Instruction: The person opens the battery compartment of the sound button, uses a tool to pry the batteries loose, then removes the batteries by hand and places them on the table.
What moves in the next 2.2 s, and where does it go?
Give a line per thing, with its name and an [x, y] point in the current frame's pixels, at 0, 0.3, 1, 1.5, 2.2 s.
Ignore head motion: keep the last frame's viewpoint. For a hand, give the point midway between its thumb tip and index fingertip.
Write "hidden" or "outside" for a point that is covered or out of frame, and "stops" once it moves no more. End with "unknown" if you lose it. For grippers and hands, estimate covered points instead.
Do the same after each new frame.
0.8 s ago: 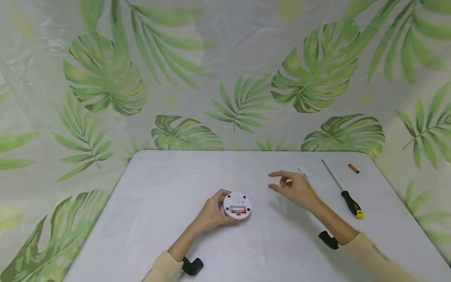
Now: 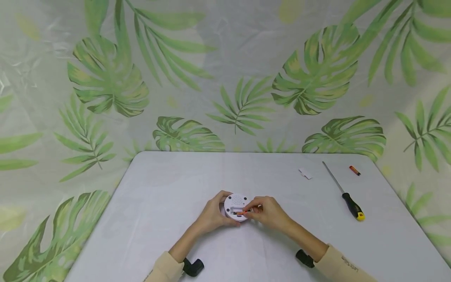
orange and black battery: [241, 213] [252, 206] [349, 172] [360, 183] [352, 176]
right hand: [247, 212] [259, 206] [354, 175] [367, 186] [359, 181]

